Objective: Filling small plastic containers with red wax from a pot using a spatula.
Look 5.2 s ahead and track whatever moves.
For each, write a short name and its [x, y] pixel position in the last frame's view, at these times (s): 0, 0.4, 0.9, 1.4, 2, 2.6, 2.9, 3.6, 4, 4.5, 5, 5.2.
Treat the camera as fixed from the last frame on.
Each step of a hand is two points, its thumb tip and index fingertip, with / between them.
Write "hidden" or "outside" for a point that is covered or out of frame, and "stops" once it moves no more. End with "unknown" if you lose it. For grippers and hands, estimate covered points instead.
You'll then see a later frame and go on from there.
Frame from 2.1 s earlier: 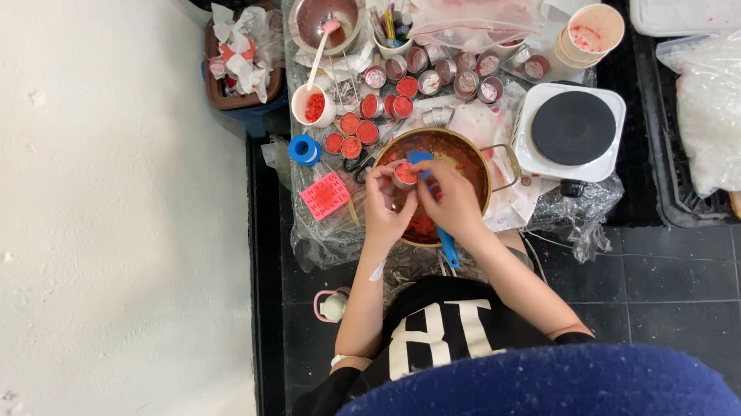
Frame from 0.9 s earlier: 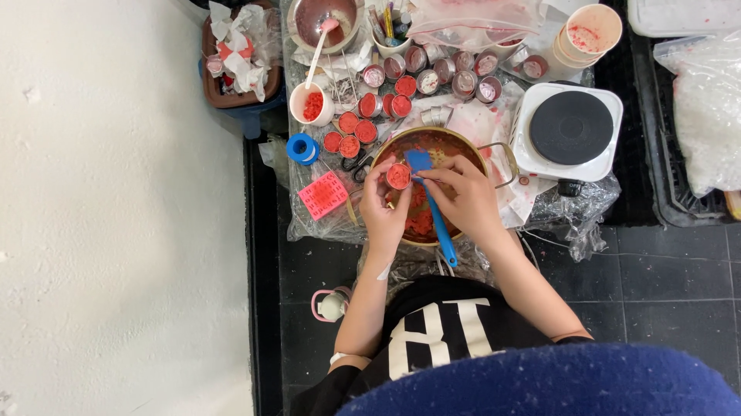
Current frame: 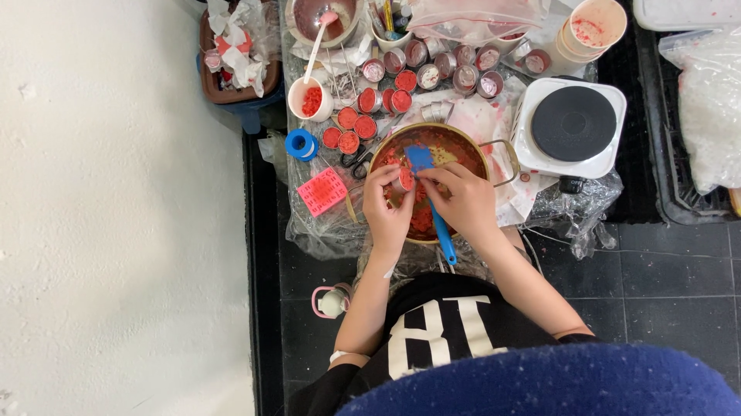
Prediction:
left hand: [413, 183]/[395, 174] [420, 188]/[400, 176] [422, 191]/[403, 177] [420, 192]/[403, 176] [420, 195]/[408, 171] [421, 196]/[411, 172] [419, 195]/[410, 171] [420, 192]/[400, 163] [417, 193]/[396, 165] [415, 195]/[400, 164] [417, 189]/[396, 165] [417, 188]/[397, 163]
right hand: [424, 182]/[423, 173] [426, 179]/[424, 170] [428, 181]/[424, 170] [435, 184]/[420, 173] [439, 181]/[427, 170] [435, 184]/[425, 174] [433, 185]/[426, 176] [441, 176]/[429, 162] [430, 197]/[409, 177] [431, 196]/[408, 180] [427, 196]/[414, 177] [430, 194]/[416, 170]

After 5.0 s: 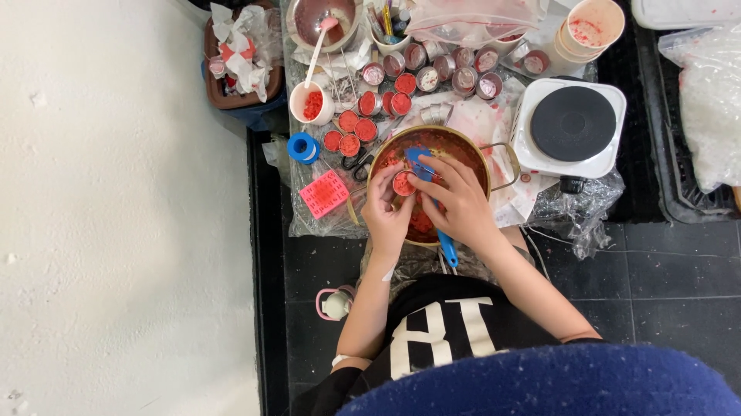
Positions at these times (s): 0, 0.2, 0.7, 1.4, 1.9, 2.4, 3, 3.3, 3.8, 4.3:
small round metal wax cup: [404, 183] [403, 183] [402, 183] [405, 183] [368, 176] [315, 155] [319, 148] stops
left hand: [415, 190]/[394, 166] [416, 188]/[395, 164] [412, 192]/[399, 166] [411, 195]/[404, 161] [387, 186]/[372, 157] [322, 164]/[312, 143] [408, 176]/[395, 141] [432, 187]/[414, 143] [406, 201]/[415, 177] [424, 177]/[419, 173]
right hand: [425, 196]/[411, 178] [428, 194]/[413, 171] [424, 200]/[420, 188] [413, 204]/[406, 183] [436, 187]/[433, 178] [424, 192]/[441, 186] [441, 174]/[412, 158] [491, 150]/[424, 164] [446, 179]/[439, 160] [444, 191]/[436, 182]

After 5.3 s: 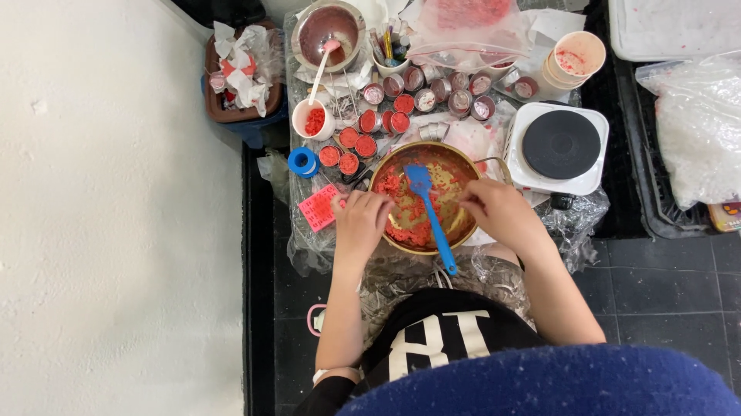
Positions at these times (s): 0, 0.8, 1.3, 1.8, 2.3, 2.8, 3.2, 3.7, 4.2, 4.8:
small round metal wax cup: [372, 94] [372, 94] [372, 94] [376, 102] [373, 143] [370, 186] [368, 186] [362, 187] [369, 189] [396, 204]
blue silicone spatula: [433, 220] [433, 220] [433, 220] [480, 177] [483, 138] [439, 129] [423, 162] [485, 177] [459, 183] [491, 166]
thin candle wick: hidden [427, 193] [338, 181] hidden hidden hidden hidden hidden hidden hidden
left hand: [390, 200]/[385, 198] [424, 208]/[420, 190] [332, 190]/[328, 186] [374, 117]/[371, 113] [364, 141]/[359, 120] [370, 204]/[366, 189] [370, 203]/[366, 190] [371, 197]/[361, 196] [381, 201]/[348, 186] [412, 216]/[393, 192]
right hand: [463, 205]/[465, 200] [433, 203]/[436, 188] [443, 216]/[415, 214] [477, 178]/[479, 164] [479, 137]/[485, 129] [436, 128]/[441, 122] [418, 164]/[415, 167] [482, 174]/[488, 170] [455, 178]/[453, 178] [492, 156]/[489, 159]

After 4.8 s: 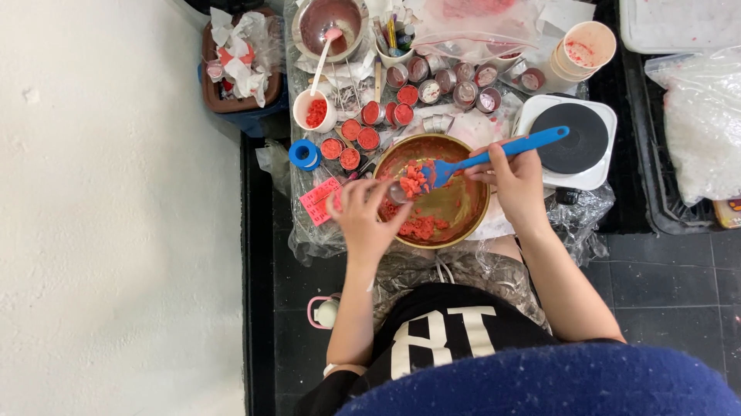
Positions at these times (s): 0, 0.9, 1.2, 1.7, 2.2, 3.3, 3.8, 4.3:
small round metal wax cup: [397, 193] [376, 178] [374, 177] [374, 175] [388, 187] [429, 188] [414, 178] [414, 184]
blue silicone spatula: [494, 155] [488, 194] [470, 194] [470, 192] [494, 172] [482, 197] [489, 209] [483, 220]
left hand: [412, 206]/[393, 182] [391, 186]/[366, 170] [389, 185]/[363, 170] [388, 185]/[362, 168] [399, 198]/[377, 178] [433, 203]/[423, 174] [403, 188]/[403, 165] [416, 198]/[408, 173]
right hand: [495, 146]/[492, 149] [486, 186]/[494, 189] [468, 185]/[471, 188] [473, 180]/[469, 183] [505, 161]/[499, 163] [476, 189]/[481, 182] [513, 225]/[489, 213] [515, 216]/[482, 228]

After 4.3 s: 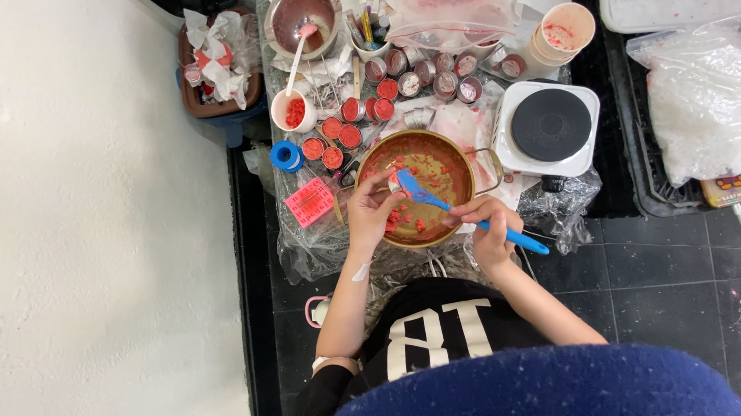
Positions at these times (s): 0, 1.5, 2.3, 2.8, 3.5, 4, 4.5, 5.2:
small round metal wax cup: [397, 183] [411, 187] [404, 186] [405, 193] [413, 199] [427, 207] [426, 189] [394, 187]
blue silicone spatula: [469, 216] [486, 191] [470, 224] [477, 227] [497, 192] [501, 190] [498, 186] [500, 217]
left hand: [403, 195]/[394, 171] [413, 202]/[395, 183] [408, 197]/[391, 184] [412, 207]/[399, 186] [425, 213]/[417, 183] [429, 217]/[427, 199] [433, 199]/[420, 182] [377, 191]/[392, 175]
right hand: [501, 210]/[469, 223] [524, 185]/[497, 192] [495, 232]/[465, 231] [498, 244]/[457, 237] [520, 172]/[488, 193] [521, 175]/[491, 192] [517, 171]/[490, 185] [534, 215]/[496, 224]

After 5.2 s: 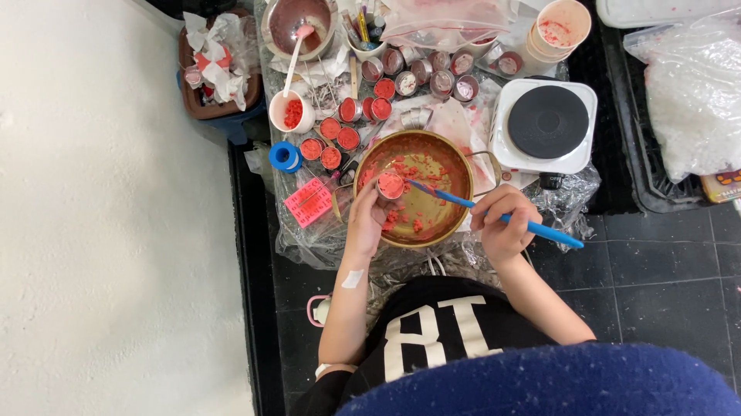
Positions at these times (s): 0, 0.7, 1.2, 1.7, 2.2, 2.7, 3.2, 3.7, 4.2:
blue silicone spatula: [494, 214] [453, 231] [448, 235] [480, 202] [418, 214] stops
left hand: [373, 190]/[388, 174] [366, 174]/[396, 178] [369, 178]/[399, 177] [367, 175]/[395, 170] [366, 180]/[388, 171] [374, 180]/[392, 168] [384, 185]/[383, 168] [399, 198]/[381, 183] [406, 197]/[387, 170]
right hand: [527, 212]/[491, 222] [474, 234]/[452, 244] [466, 244]/[446, 247] [502, 204]/[471, 208] [419, 202]/[402, 175] [400, 213]/[390, 178] [411, 202]/[405, 176] [418, 196]/[420, 188] [416, 197]/[422, 189]

